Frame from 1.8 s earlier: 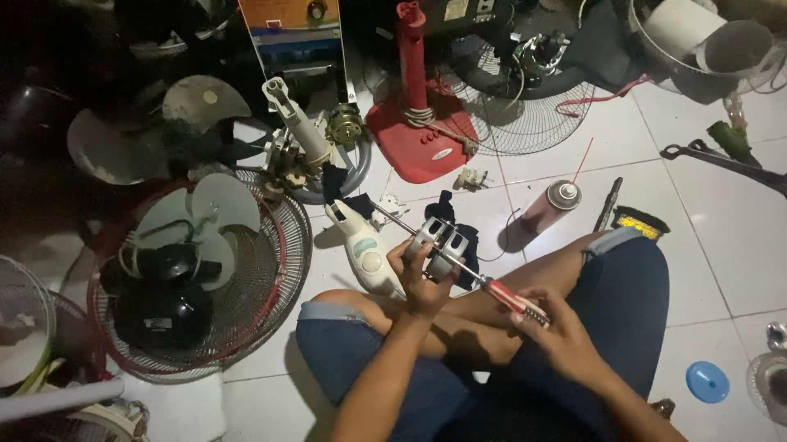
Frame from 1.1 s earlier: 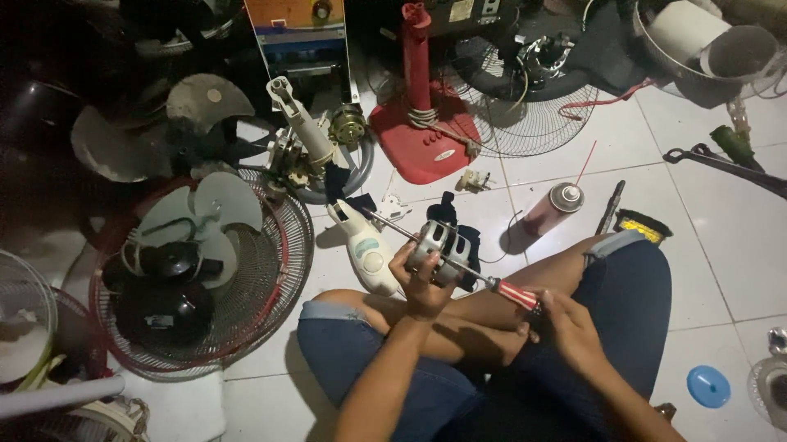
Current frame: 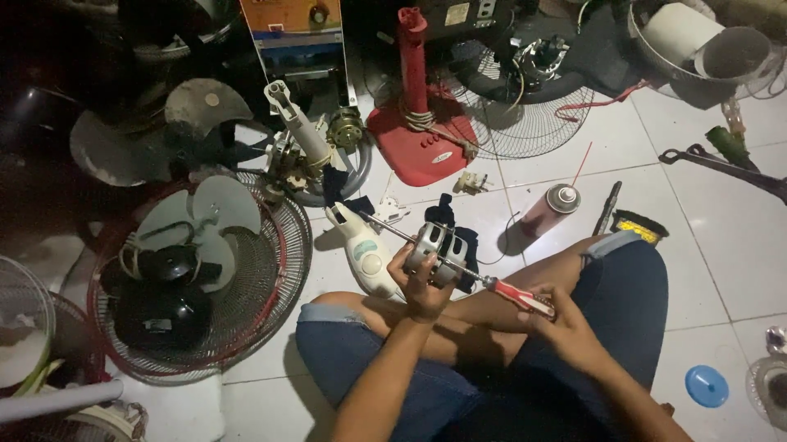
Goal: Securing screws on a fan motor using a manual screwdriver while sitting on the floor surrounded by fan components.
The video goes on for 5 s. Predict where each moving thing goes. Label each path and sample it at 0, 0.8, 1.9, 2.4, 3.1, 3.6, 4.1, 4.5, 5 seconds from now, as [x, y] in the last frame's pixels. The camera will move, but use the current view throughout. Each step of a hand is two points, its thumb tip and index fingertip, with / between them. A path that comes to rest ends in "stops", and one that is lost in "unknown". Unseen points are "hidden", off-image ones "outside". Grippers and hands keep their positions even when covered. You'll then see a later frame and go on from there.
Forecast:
silver fan motor: [438, 253] [438, 253] [478, 266] [494, 269] [483, 271] [478, 266] [469, 262] [454, 252] [451, 249]
red striped-handle screwdriver: [504, 290] [505, 288] [528, 247] [538, 251] [506, 255] [509, 252] [544, 249] [515, 307] [504, 300]
left hand: [459, 263]/[433, 256] [460, 267]/[436, 257] [494, 289]/[459, 259] [507, 292]/[476, 253] [500, 301]/[468, 257] [493, 291]/[471, 263] [486, 283]/[459, 257] [471, 274]/[446, 247] [464, 269]/[443, 243]
right hand: [526, 317]/[526, 292] [552, 284]/[522, 314] [478, 291]/[502, 266] [503, 273]/[516, 269] [520, 262]/[496, 289] [507, 257]/[496, 273] [503, 284]/[517, 266] [522, 332]/[521, 312] [511, 320]/[510, 307]

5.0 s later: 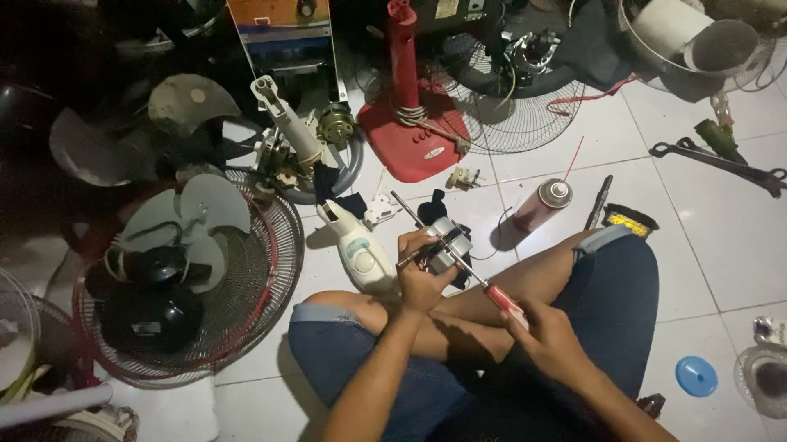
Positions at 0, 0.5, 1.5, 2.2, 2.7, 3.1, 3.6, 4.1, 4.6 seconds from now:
right hand: [504, 316]/[503, 304] [504, 316]/[504, 302] [500, 322]/[508, 298] [511, 313]/[501, 302] [503, 320]/[501, 298] [498, 320]/[504, 292] [504, 315]/[504, 289] [500, 324]/[499, 297] [497, 333]/[497, 304]

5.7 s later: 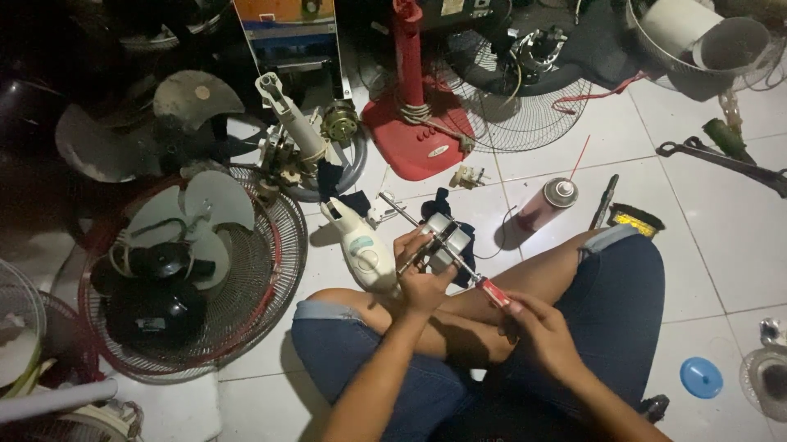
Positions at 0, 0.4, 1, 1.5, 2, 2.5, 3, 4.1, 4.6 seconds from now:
silver fan motor: [441, 241] [442, 241] [442, 240] [448, 247] [477, 257] [464, 252] [458, 249] stops
red striped-handle screwdriver: [491, 290] [490, 289] [490, 287] [520, 255] [518, 244] [518, 235] [512, 294] [513, 287] [514, 287]
left hand: [453, 264]/[430, 236] [453, 263]/[429, 234] [455, 261]/[429, 233] [470, 265]/[428, 234] [498, 289]/[467, 236] [481, 275]/[455, 247] [471, 269]/[449, 240] stops
right hand: [514, 305]/[494, 300] [506, 313]/[501, 299] [519, 298]/[499, 295] [476, 273]/[488, 259] [498, 257]/[501, 252] [487, 250]/[491, 251] [525, 317]/[521, 293] [526, 315]/[530, 285] [531, 316]/[533, 288]

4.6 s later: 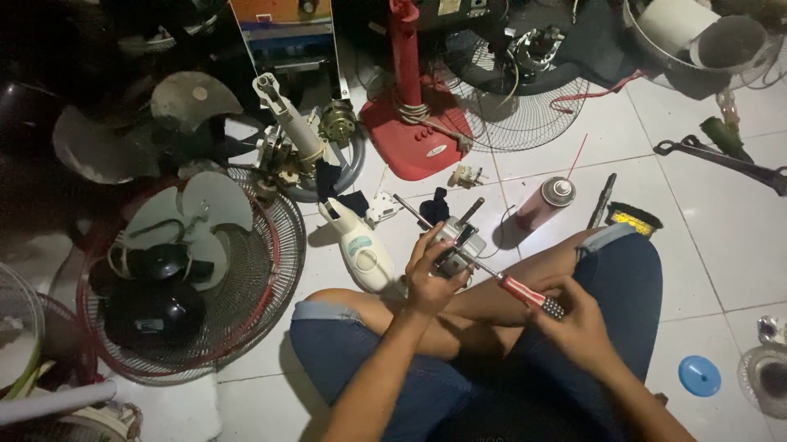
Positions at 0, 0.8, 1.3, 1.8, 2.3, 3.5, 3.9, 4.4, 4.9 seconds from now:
right hand: [531, 315]/[533, 287] [546, 286]/[522, 301] [544, 296]/[522, 296] [528, 309]/[526, 286] [531, 307]/[525, 294] [522, 293]/[505, 322] [514, 314]/[519, 298] [531, 298]/[518, 313] [525, 294]/[509, 306]

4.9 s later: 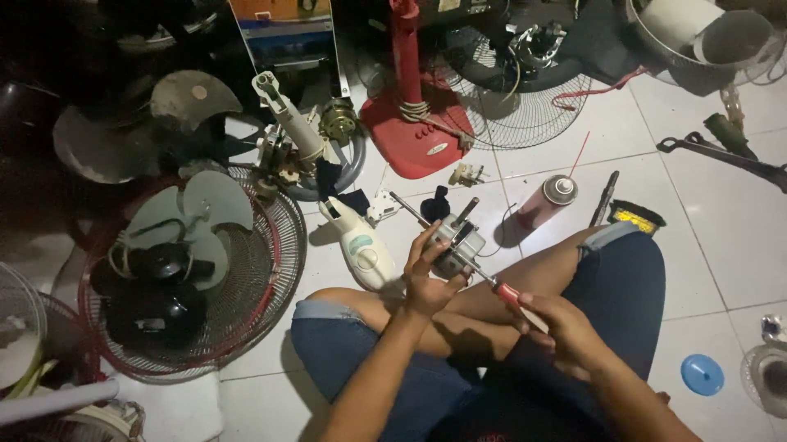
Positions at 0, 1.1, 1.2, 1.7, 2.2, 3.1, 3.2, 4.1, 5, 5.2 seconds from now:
silver fan motor: [456, 244] [451, 244] [452, 245] [454, 246] [453, 246] [456, 246] [452, 247] [469, 266] [504, 251] [499, 253]
red striped-handle screwdriver: [507, 293] [505, 286] [505, 289] [507, 295] [501, 291] [504, 303] [502, 301] [541, 244] [546, 241] [525, 245]
left hand: [468, 269]/[448, 244] [464, 268]/[445, 239] [464, 268]/[448, 242] [464, 270]/[449, 244] [459, 271]/[447, 242] [462, 274]/[448, 254] [463, 273]/[445, 252] [478, 295]/[438, 239] [487, 280]/[452, 240] [497, 297]/[460, 231]
right hand: [526, 294]/[510, 306] [513, 309]/[522, 292] [513, 310]/[512, 294] [524, 294]/[507, 314] [519, 294]/[505, 309] [523, 300]/[501, 317] [518, 299]/[502, 321] [499, 268]/[519, 260] [536, 236]/[535, 247] [498, 279]/[522, 241]

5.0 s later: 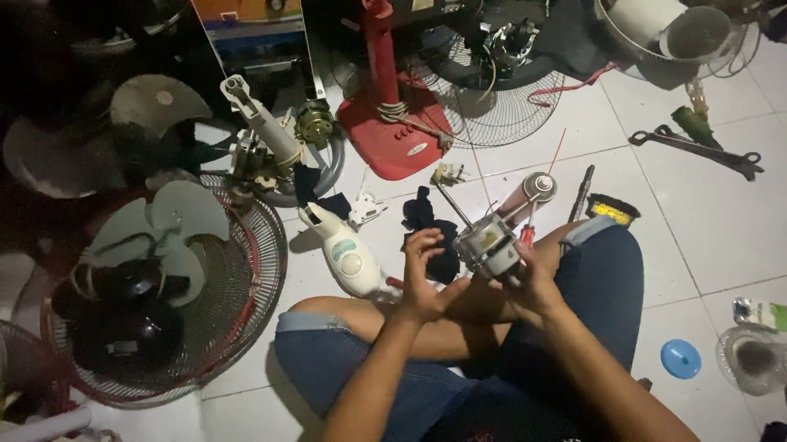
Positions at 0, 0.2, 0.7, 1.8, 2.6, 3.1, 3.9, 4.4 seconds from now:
silver fan motor: [487, 248] [482, 251] [455, 261] [465, 262] [437, 252] [433, 245] stops
red striped-handle screwdriver: [528, 236] [507, 242] [490, 243] [488, 241] [506, 246] [483, 295] stops
left hand: [470, 279]/[434, 240] [482, 295]/[441, 231] [473, 283]/[437, 242] [480, 300]/[446, 245] [462, 271]/[419, 231] [453, 266]/[418, 238] [451, 261]/[416, 238] [449, 260]/[411, 228]
right hand: [518, 232]/[517, 242] [482, 277]/[504, 237] [488, 242]/[477, 254] [496, 249]/[473, 258] [489, 260]/[489, 262] [493, 322]/[488, 292] [488, 318]/[480, 282] [489, 320]/[485, 285]

